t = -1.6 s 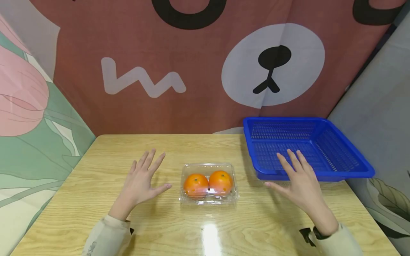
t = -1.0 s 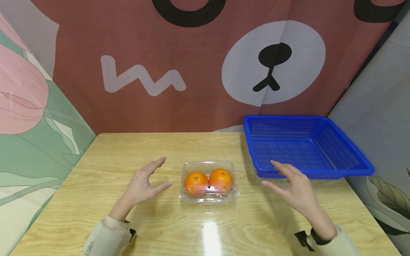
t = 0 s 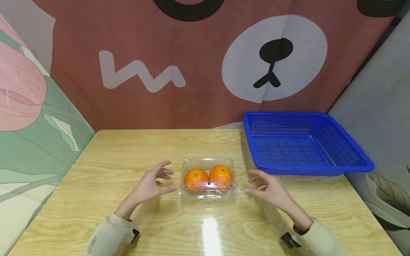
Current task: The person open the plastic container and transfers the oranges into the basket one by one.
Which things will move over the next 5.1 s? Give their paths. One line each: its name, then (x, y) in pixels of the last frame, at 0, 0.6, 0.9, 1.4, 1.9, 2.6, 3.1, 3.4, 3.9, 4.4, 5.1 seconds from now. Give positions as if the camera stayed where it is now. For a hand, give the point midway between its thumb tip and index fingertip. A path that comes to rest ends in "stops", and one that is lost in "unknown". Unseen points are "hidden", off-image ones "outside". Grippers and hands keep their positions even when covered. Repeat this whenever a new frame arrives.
left hand: (176, 174) (182, 178) (182, 180) (184, 183) (184, 186) (185, 185) (185, 184) (185, 183) (185, 184) (187, 184) (186, 179)
right hand: (249, 182) (241, 182) (240, 183) (237, 183) (237, 184) (236, 183) (235, 183) (234, 184) (234, 187) stops

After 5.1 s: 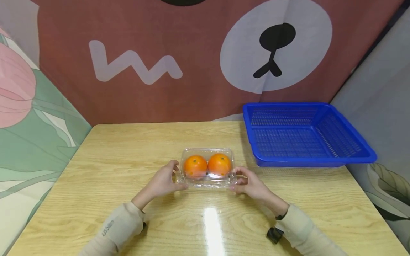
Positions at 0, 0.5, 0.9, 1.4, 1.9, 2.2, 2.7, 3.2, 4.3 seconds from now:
left hand: (185, 174) (188, 168) (188, 168) (188, 167) (186, 170) (186, 172) (188, 171) (188, 170) (193, 164)
right hand: (233, 182) (234, 182) (233, 183) (230, 183) (231, 180) (235, 173) stops

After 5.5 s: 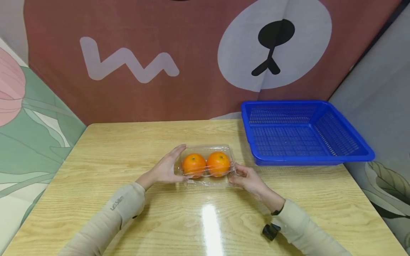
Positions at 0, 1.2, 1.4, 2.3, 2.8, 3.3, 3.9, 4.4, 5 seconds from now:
left hand: (188, 162) (193, 177) (193, 176) (190, 168) (183, 161) (183, 147) (181, 139) (178, 138) (180, 143)

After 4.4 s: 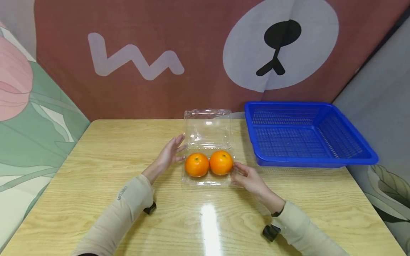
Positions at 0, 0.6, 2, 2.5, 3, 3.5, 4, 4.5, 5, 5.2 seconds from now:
orange: (221, 163) (221, 163) (221, 163) (221, 163) (221, 163) (218, 165) (219, 160) (220, 158) (224, 155) (229, 149)
left hand: (181, 136) (183, 141) (183, 169) stops
right hand: (236, 170) (236, 170) (234, 169) (226, 166) (221, 165) (220, 165) (221, 160) (223, 157) (226, 153) (230, 148)

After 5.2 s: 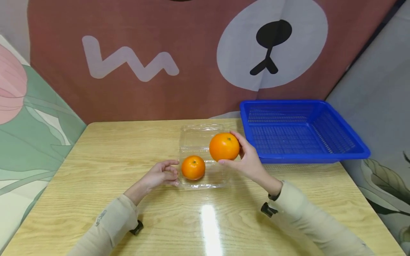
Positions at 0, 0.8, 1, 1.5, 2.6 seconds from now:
orange: (224, 147) (243, 131) (249, 127) (266, 115) (278, 103)
right hand: (226, 146) (244, 128) (250, 124) (267, 111) (279, 100)

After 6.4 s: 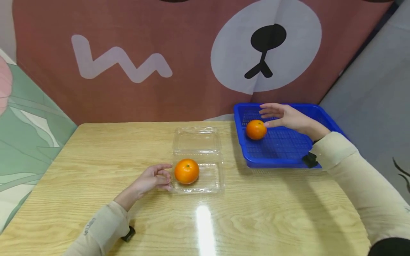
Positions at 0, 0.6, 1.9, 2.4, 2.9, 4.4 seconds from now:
right hand: (263, 116) (249, 137) (214, 162) (202, 160) (196, 163) (189, 170)

